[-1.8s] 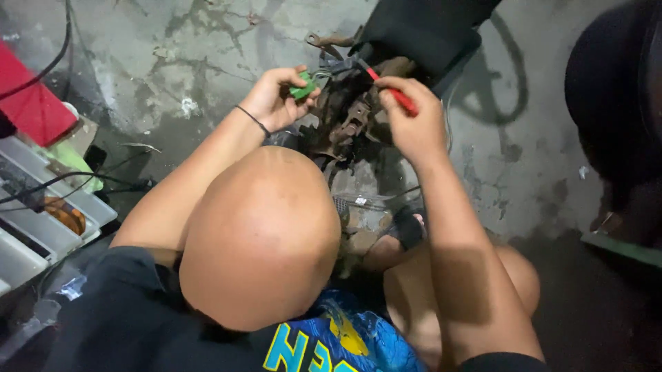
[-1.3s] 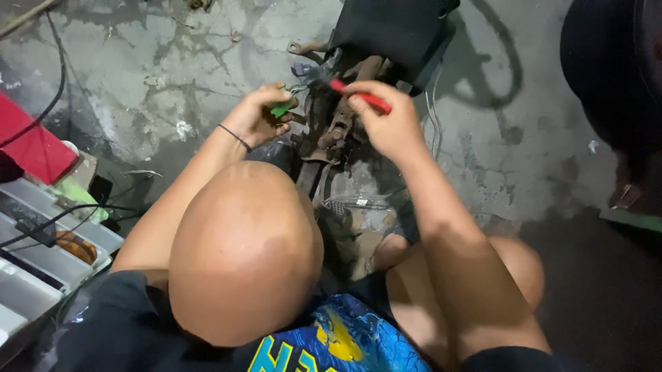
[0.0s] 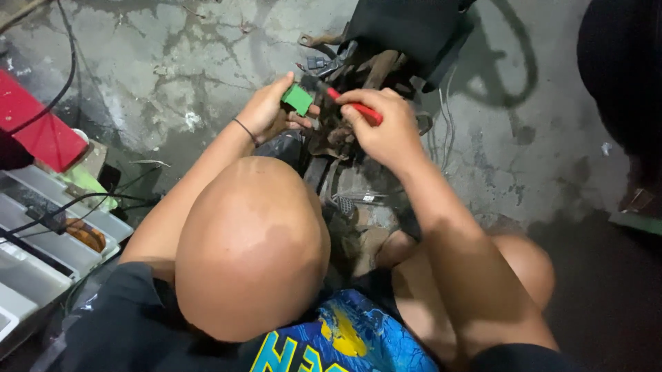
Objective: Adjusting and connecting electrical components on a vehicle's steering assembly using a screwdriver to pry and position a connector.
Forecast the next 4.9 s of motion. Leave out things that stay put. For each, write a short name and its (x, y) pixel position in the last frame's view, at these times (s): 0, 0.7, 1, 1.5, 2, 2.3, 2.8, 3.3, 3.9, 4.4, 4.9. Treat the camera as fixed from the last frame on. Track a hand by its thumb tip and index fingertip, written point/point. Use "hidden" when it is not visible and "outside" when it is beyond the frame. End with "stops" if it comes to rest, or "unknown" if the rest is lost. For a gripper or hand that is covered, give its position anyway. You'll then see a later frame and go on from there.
red-handled brush: (344, 100) (344, 112) (346, 116) (343, 105) (375, 95) (359, 104) (368, 103) (397, 98) (490, 77) (470, 110) (426, 118)
green electrical connector: (298, 99) (307, 110) (309, 111) (305, 114) (309, 104) (310, 111) (315, 107) (328, 85) (368, 86) (377, 85) (376, 88)
left hand: (294, 73)/(301, 91) (298, 83)/(311, 100) (298, 84)/(319, 106) (300, 84)/(324, 109) (318, 108)/(318, 114) (318, 121)/(313, 101) (313, 123)/(318, 92) (333, 106)/(340, 72) (373, 97)/(381, 77) (387, 93)/(388, 84) (382, 92)/(382, 87)
right hand: (339, 116)/(334, 108) (345, 112)/(339, 110) (347, 111)/(342, 109) (352, 103)/(344, 102) (375, 85)/(366, 91) (362, 96)/(353, 101) (367, 96)/(360, 102) (407, 91)/(391, 99) (480, 82)/(489, 66) (458, 105)/(465, 100) (415, 115)/(415, 117)

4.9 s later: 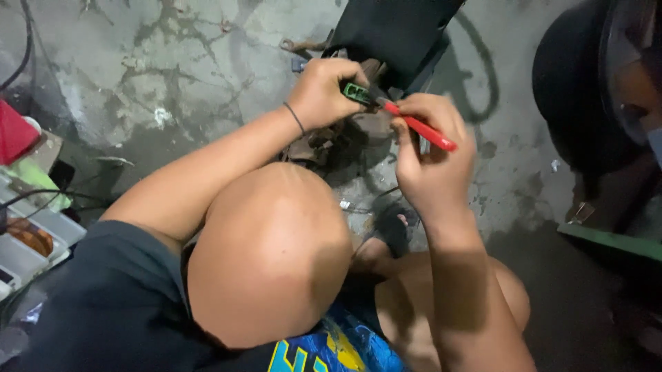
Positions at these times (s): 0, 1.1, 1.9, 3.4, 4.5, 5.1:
red-handled brush: (409, 120) (451, 119) (380, 109) (397, 127) (398, 99) (379, 126)
green electrical connector: (357, 93) (335, 70) (311, 77) (372, 82) (340, 98) (348, 100)
left hand: (362, 98)/(363, 92) (354, 82)/(348, 68) (322, 92)/(311, 73) (367, 95)/(363, 93) (334, 103)/(351, 95) (354, 108)/(364, 94)
right hand: (398, 116)/(397, 118) (436, 109)/(433, 105) (355, 113)/(351, 97) (404, 82)/(389, 102) (380, 90)/(372, 94) (375, 106)/(375, 117)

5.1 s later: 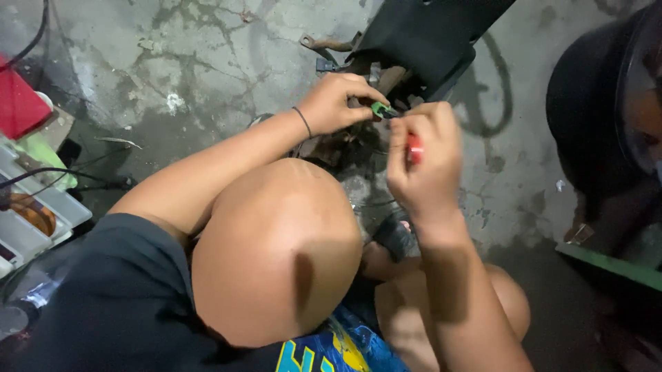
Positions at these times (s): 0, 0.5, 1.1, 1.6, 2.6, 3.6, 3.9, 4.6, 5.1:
red-handled brush: (405, 136) (401, 147) (427, 106) (484, 66) (390, 79) (408, 85) (392, 86) (369, 109) (382, 97)
green electrical connector: (381, 110) (345, 106) stops
small dark gray connector: (325, 65) (326, 67) (375, 74) (379, 81) (340, 65) (339, 53) (321, 66) (328, 82) (329, 79)
left hand: (374, 112)/(387, 100) (319, 76)/(317, 52) (376, 92)/(381, 71) (376, 95)/(384, 81) (333, 53)/(338, 58) (340, 79)/(327, 61) (320, 84)/(319, 71) (322, 89)/(325, 78) (325, 90)/(326, 73)
right hand: (404, 116)/(402, 127) (383, 143)/(388, 129) (405, 96)/(401, 86) (512, 58)/(491, 63) (410, 78)/(402, 72) (420, 94)/(413, 80) (410, 93)/(404, 83) (369, 112)/(369, 98) (386, 101)/(382, 91)

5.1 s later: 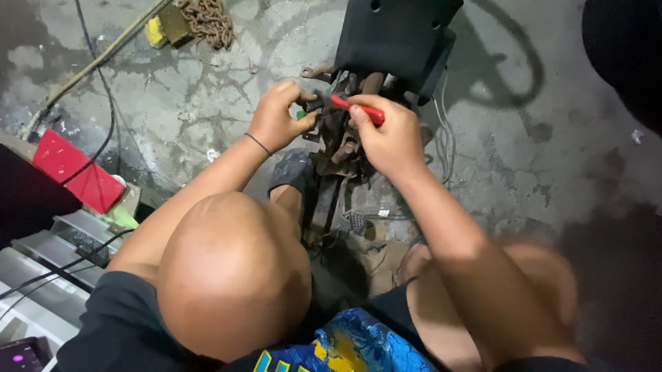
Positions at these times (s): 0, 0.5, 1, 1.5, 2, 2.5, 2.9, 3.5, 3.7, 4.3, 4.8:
red-handled brush: (352, 107) (353, 106) (344, 108) (344, 118) (377, 97) (361, 105) (367, 134) (378, 211) (378, 212) (424, 191) (390, 170)
left hand: (315, 114)/(311, 100) (314, 116)/(305, 102) (307, 94)/(315, 107) (311, 93)/(318, 108) (320, 105)/(325, 103) (325, 111)/(323, 104) (302, 101)/(301, 91) (222, 301)/(258, 244) (239, 277)/(257, 237) (190, 267)/(196, 243) (196, 271)/(193, 256)
right hand: (356, 110)/(350, 102) (361, 106)/(354, 98) (348, 114)/(340, 104) (343, 116)/(339, 111) (374, 109)/(368, 97) (370, 119)/(363, 106) (373, 129)/(371, 128) (399, 216)/(398, 212) (391, 220)/(391, 215) (475, 206)/(480, 194) (446, 180)/(448, 163)

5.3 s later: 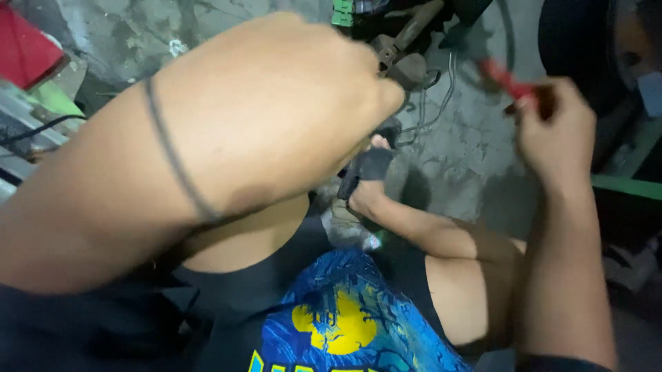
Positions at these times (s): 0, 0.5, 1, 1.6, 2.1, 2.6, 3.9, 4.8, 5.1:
red-handled brush: (507, 81) (414, 152) (378, 135) stops
rusty steering shaft with universal joint: (387, 50) (387, 50) (387, 50) (387, 50) (387, 50) (387, 50) (378, 60) (368, 65) (369, 64)
left hand: (333, 118)/(343, 119) (388, 132)/(391, 116) (379, 164)/(392, 130) (409, 108)/(424, 71) (325, 47)/(316, 41) (320, 54)/(318, 57) (361, 86)/(356, 94) (353, 99)/(343, 94) (357, 97)/(346, 98)
right hand: (527, 101)/(527, 86) (420, 158)/(419, 155) (357, 174)/(375, 160) (362, 179)/(364, 179) (426, 163)/(447, 159) (444, 177)/(438, 178) (389, 33)/(386, 41) (419, 87)/(415, 40) (418, 108)/(396, 60)

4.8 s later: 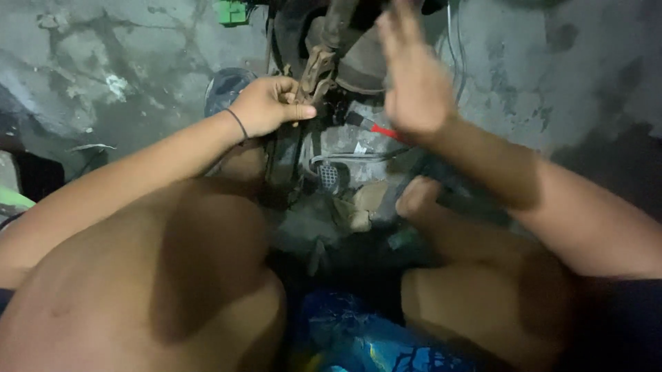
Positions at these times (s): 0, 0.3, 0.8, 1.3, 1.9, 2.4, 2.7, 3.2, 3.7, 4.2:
gray cable: (457, 62) (457, 62) (457, 62) (460, 72) (452, 76) (458, 60) (460, 60) (463, 74) (452, 73) (448, 70)
left hand: (315, 113)/(301, 108) (317, 113)/(306, 112) (314, 115)/(308, 104) (320, 109)/(310, 103) (312, 104)/(308, 111) (312, 99)/(308, 104) (301, 107)/(306, 105) (293, 115)/(298, 102) (288, 116)/(296, 108) (297, 111)/(291, 89)
right hand: (404, 84)/(385, 13) (406, 116)/(364, 48) (411, 79)/(425, 28) (482, 48)/(469, 50) (448, 67)/(434, 61) (449, 40)/(456, 56) (464, 46)/(469, 55) (453, 62)/(458, 79) (450, 61)/(449, 70) (446, 64)/(444, 70)

